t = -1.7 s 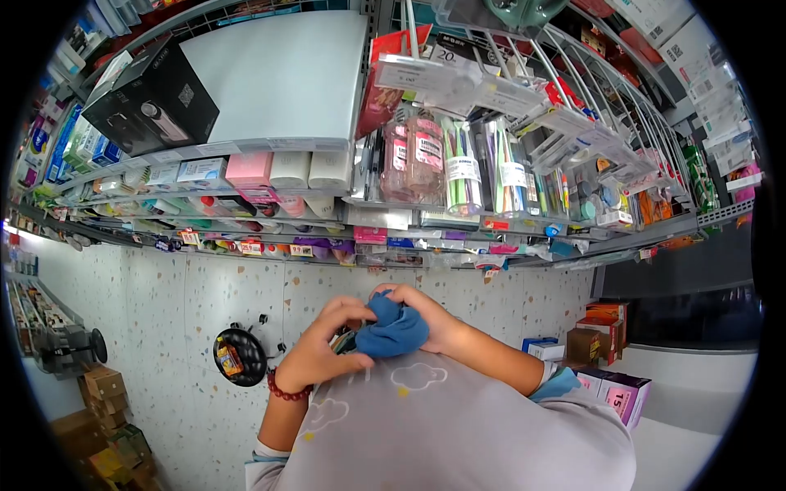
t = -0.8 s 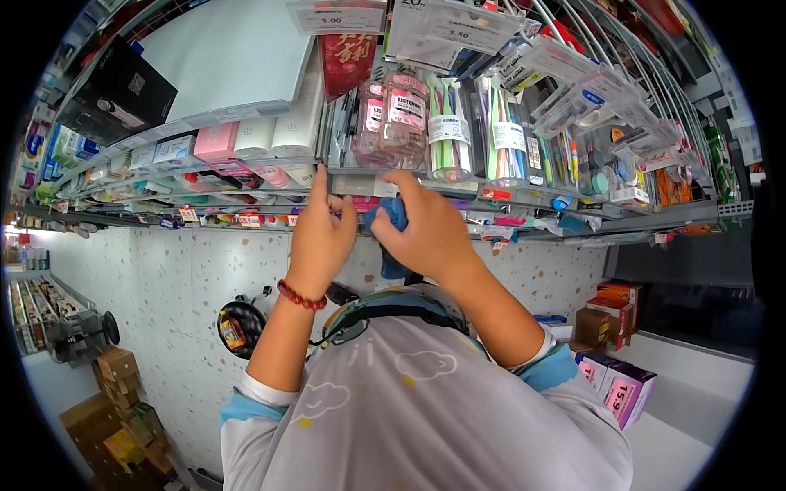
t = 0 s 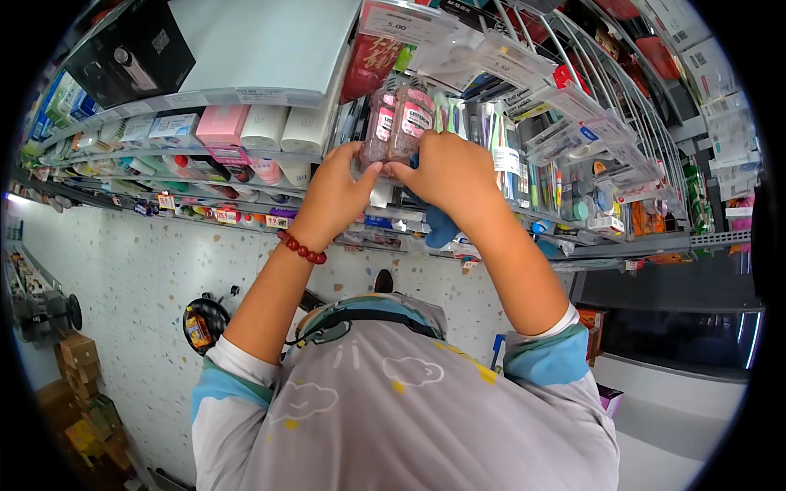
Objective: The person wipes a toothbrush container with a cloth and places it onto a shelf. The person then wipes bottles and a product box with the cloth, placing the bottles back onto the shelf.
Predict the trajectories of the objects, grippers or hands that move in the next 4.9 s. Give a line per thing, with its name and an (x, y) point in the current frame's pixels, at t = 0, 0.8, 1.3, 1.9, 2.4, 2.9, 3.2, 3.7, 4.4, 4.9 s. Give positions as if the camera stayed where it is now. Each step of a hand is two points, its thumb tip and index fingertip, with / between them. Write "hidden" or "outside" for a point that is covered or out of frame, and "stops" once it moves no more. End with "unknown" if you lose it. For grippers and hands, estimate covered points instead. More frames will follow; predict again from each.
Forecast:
blue cloth: (440, 225) (432, 216) (441, 241) (291, 290) (347, 311) (384, 314) (397, 308) (324, 313) (183, 287) hidden
black product box with shaver picture: (133, 54) (133, 54) (133, 54) (133, 54) (133, 54) (133, 54) (133, 54) (133, 54) (133, 54) (161, 30)
left hand: (375, 166)/(355, 144) (377, 173)/(369, 148) (365, 202)/(357, 167) (293, 304)/(292, 266) (319, 205)/(314, 179) (345, 191)/(325, 161) (338, 247)/(324, 221) (309, 308)/(318, 283) (167, 257)/(184, 258) (219, 212)/(236, 219)
right hand: (397, 170)/(431, 156) (396, 155)/(432, 161) (416, 184)/(444, 178) (299, 265)/(303, 248) (352, 284)/(356, 277) (392, 291)/(387, 286) (404, 288)/(400, 278) (334, 346)/(322, 276) (164, 250)/(181, 161) (119, 82)/outside

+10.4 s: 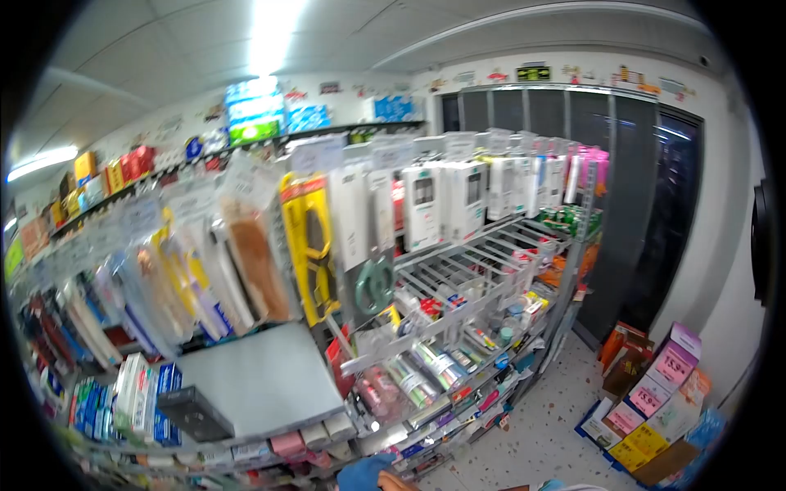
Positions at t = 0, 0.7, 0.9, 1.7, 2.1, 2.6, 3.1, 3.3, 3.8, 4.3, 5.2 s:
blue cloth: (365, 474) (340, 475) (323, 488) (312, 474) (300, 481) outside outside outside outside outside outside
black product box with shaver picture: hidden outside outside outside outside (276, 482) outside outside outside outside outside
left hand: outside/(353, 487) (339, 489)/(349, 481) (296, 490)/(318, 475) outside/(321, 481) outside/(296, 480) outside/(282, 475) outside/(252, 477) outside outside outside outside
right hand: outside/(373, 479) (347, 481)/(346, 470) outside (319, 483)/(320, 463) outside outside outside outside outside outside outside

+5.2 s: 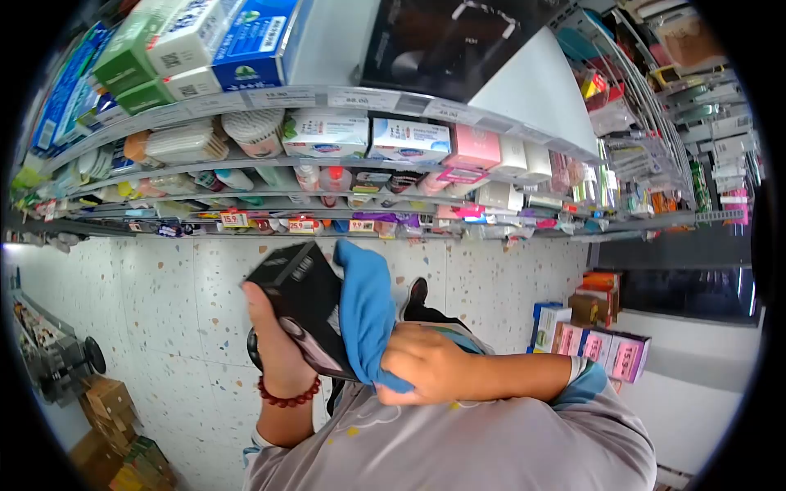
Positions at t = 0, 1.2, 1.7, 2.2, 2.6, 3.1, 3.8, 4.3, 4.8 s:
blue cloth: (366, 317) (501, 389) (515, 414) (485, 430) (514, 425) (473, 438) (477, 433) (512, 409) (491, 422)
black product box with shaver picture: (305, 309) (440, 434) (449, 445) (437, 412) (434, 447) (441, 449) (464, 441) (426, 461) (435, 465)
left hand: (239, 283)/(314, 253) (407, 440)/(426, 392) (432, 441)/(441, 401) (438, 431)/(430, 395) (435, 451)/(439, 413) (448, 443)/(461, 403) (467, 435)/(484, 409) (432, 426)/(431, 399) (442, 426)/(451, 400)
right hand: (380, 380)/(381, 365) (488, 418)/(493, 404) (510, 426)/(515, 412) (478, 447)/(483, 437) (503, 441)/(514, 429) (456, 471)/(473, 461) (450, 472)/(476, 458) (482, 451)/(508, 432) (466, 456)/(489, 443)

